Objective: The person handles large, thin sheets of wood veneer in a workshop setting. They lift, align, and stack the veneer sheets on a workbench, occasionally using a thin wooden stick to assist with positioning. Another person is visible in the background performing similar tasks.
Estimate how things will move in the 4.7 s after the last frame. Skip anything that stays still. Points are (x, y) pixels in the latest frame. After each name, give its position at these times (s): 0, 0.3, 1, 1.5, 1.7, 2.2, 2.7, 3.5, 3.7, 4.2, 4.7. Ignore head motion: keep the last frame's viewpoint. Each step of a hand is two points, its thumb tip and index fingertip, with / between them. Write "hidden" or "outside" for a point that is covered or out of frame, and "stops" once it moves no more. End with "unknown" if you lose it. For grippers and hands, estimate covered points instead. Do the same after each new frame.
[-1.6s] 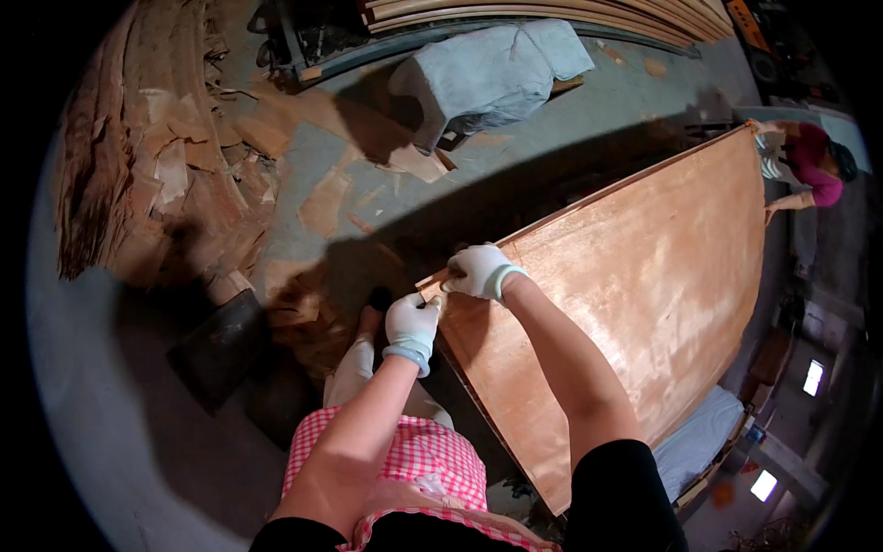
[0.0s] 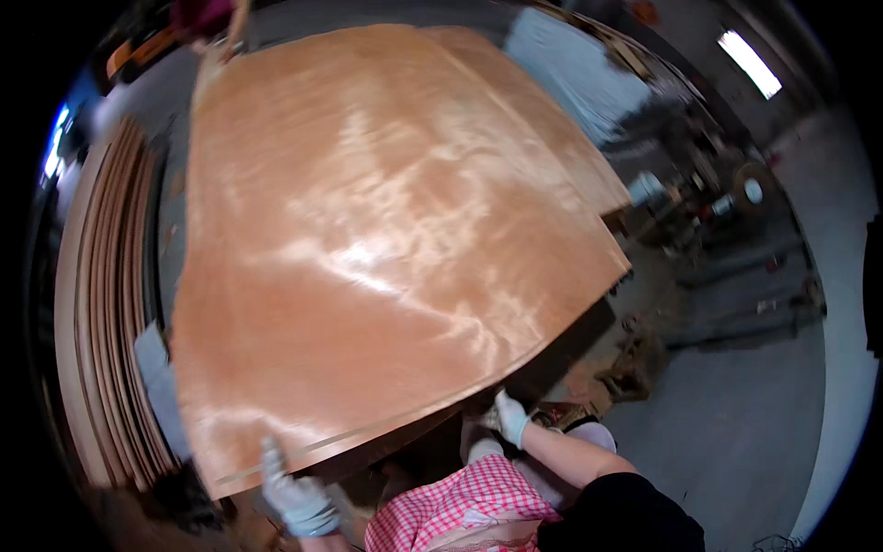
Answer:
bundle of thin wood veneer sheets: (379, 228) (436, 198) (441, 183) (430, 185) (434, 182) (371, 192) (348, 197) (415, 192) (409, 190) (397, 185) (284, 194)
left hand: (283, 462)/(268, 438) (222, 453)/(231, 456) (286, 459)/(297, 453) (266, 482)/(274, 465) (264, 473)/(273, 454) (281, 463)/(284, 449) (320, 447)/(325, 441) (523, 384)/(508, 363) (441, 386)/(415, 375) (438, 388)/(431, 396) (343, 417)/(340, 420)
right hand: (495, 382)/(477, 393) (601, 310)/(578, 304) (613, 287)/(594, 287) (616, 260)/(612, 260) (618, 254)/(617, 253) (541, 348)/(531, 335) (493, 373)/(487, 349) (521, 335)/(522, 324) (549, 318)/(546, 308) (544, 310)/(542, 307) (472, 327)/(478, 322)

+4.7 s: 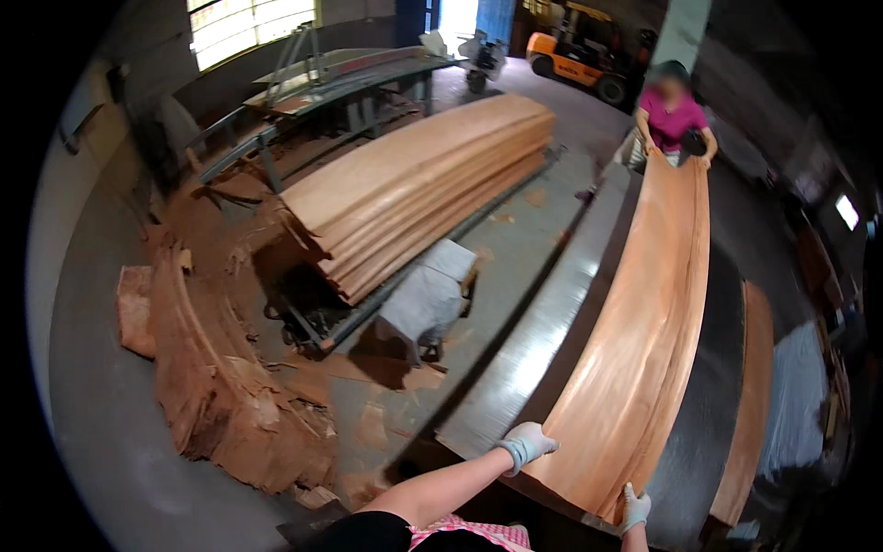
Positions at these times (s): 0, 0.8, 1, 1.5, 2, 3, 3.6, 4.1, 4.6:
bundle of thin wood veneer sheets: (651, 331) (408, 148) (394, 128) (395, 162) (548, 155) stops
left hand: (556, 446)/(541, 445) (311, 208)/(301, 206) (290, 172)/(280, 171) (318, 244)/(311, 225) (319, 257)/(310, 238) (473, 405)/(470, 405) (544, 445)/(540, 445) (578, 480)/(572, 479) (662, 503)/(660, 499)
right hand: (629, 483)/(629, 485) (360, 263)/(361, 273) (326, 214)/(327, 233) (387, 294)/(387, 299) (329, 296)/(333, 301) (409, 532)/(411, 527) outside outside outside

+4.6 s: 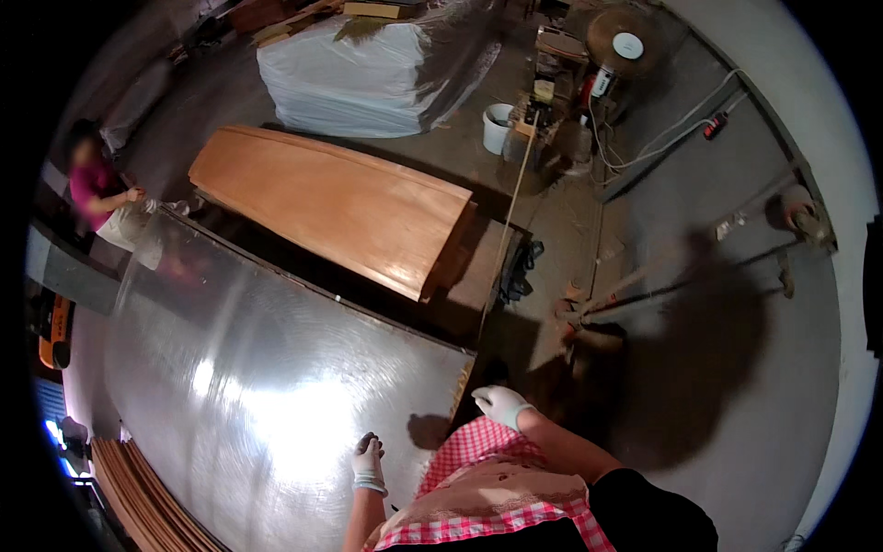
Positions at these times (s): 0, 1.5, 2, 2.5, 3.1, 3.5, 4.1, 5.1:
bundle of thin wood veneer sheets: (331, 200) (356, 174) (273, 217) (206, 477) (235, 481) (238, 475) (206, 488) (224, 547)
left hand: (374, 441)/(371, 434) (407, 250)/(402, 264) (362, 333)/(356, 337) (346, 531)/(342, 529) (387, 516)/(359, 520) (405, 506)/(376, 506) (350, 490)/(345, 493) outside
right hand: (478, 399)/(476, 395) (445, 207)/(450, 200) (428, 258)/(433, 248) (396, 455)/(397, 441) (401, 447)/(400, 427) (394, 471)/(401, 446) (376, 523)/(373, 514) (405, 421)/(401, 401)

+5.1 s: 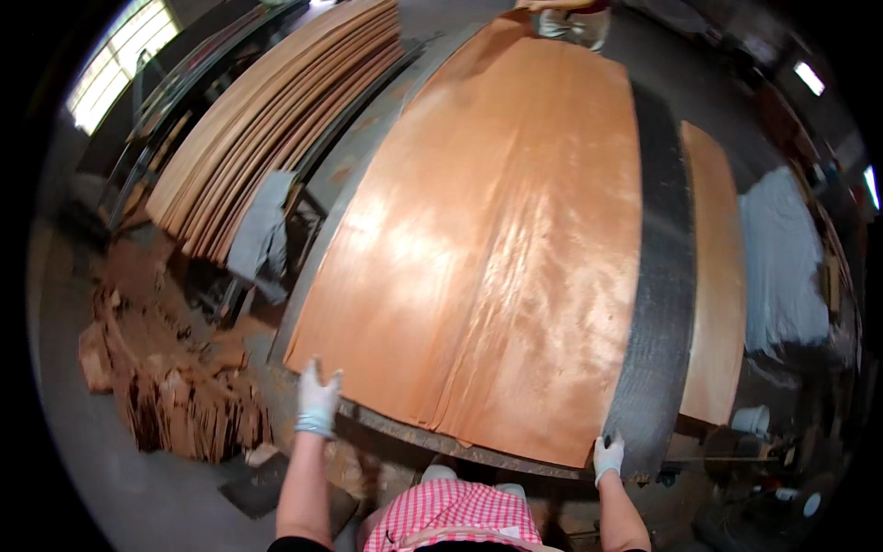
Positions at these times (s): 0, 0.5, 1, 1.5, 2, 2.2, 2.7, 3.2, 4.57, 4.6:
bundle of thin wood veneer sheets: (497, 241) (478, 269) (506, 251) (503, 239) (479, 245) (475, 248) (481, 250) (478, 246) (579, 285) (578, 287)
left hand: (339, 375)/(313, 359) (343, 382)/(345, 382) (395, 411)/(400, 413) (401, 382)/(413, 386) (356, 371)/(366, 378) (360, 376)/(369, 384) (366, 372)/(372, 381) (415, 398)/(380, 369) (357, 404)/(356, 393) (358, 404)/(357, 394)
right hand: (600, 438)/(615, 429) (587, 440)/(595, 431) (601, 425)/(601, 412) (618, 426)/(619, 414) (570, 437)/(579, 424) (578, 433)/(587, 424) (583, 433)/(589, 424) (499, 446)/(514, 428) (658, 482)/(659, 473) (661, 482)/(663, 473)

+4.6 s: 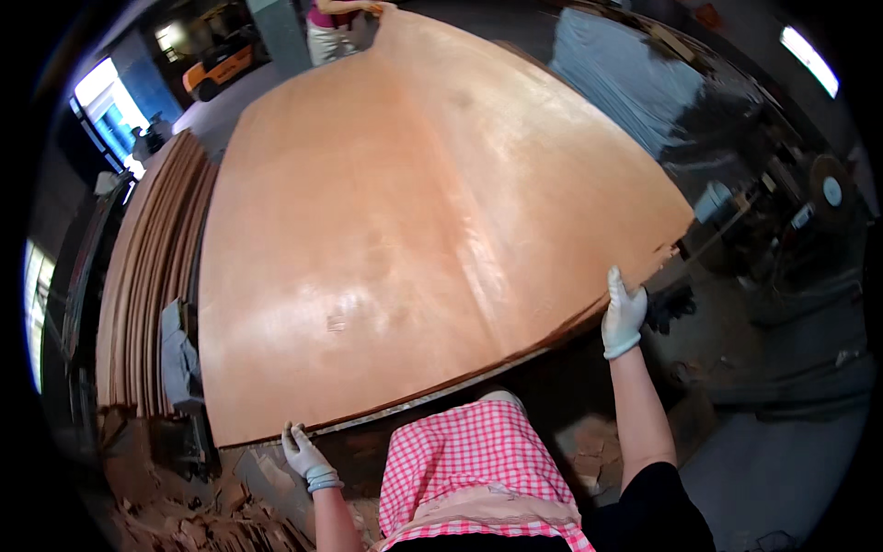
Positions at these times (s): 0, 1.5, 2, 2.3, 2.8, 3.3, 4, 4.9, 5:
bundle of thin wood veneer sheets: (421, 214) (356, 235) (356, 235) (350, 242) (341, 243) (340, 248) (355, 253) (398, 219) (398, 218)
left hand: (292, 430)/(288, 423) (366, 387)/(342, 376) (303, 452)/(294, 443) (236, 452)/(242, 448) (215, 433)/(231, 438) (212, 434)/(218, 431) (226, 428)/(232, 434) stops
right hand: (615, 268)/(612, 263) (354, 328)/(352, 300) (385, 449)/(377, 435) (391, 398)/(399, 395) (401, 412)/(405, 410) (375, 413)/(381, 410) (393, 416)/(399, 412) (497, 369)/(498, 367) (528, 355)/(526, 354)

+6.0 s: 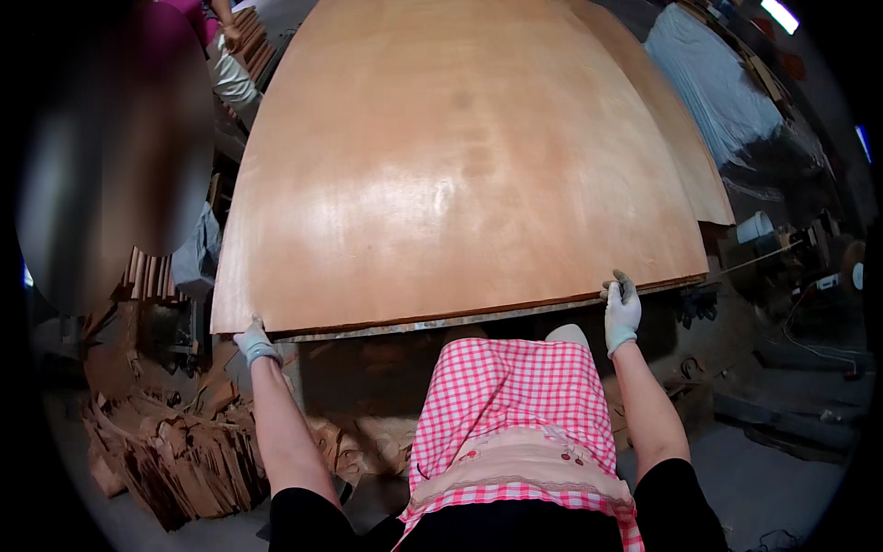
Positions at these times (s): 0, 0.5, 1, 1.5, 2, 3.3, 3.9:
bundle of thin wood veneer sheets: (455, 145) (475, 150) (449, 139) stops
thin wooden stick: (755, 259) (755, 259) (755, 259) (755, 259) (755, 259) (743, 296) (676, 331)
left hand: (256, 311)/(244, 327) (251, 315)/(253, 316) (377, 284)/(350, 266) (541, 276)/(530, 243) (536, 280)/(529, 246) (542, 324)/(536, 314) (486, 336)/(490, 328)
right hand: (612, 283)/(613, 272) (612, 293)/(612, 283) (593, 291)/(600, 279) (667, 308)/(671, 304) (679, 300)/(686, 290) (636, 323)/(634, 325) (522, 357)/(527, 352)

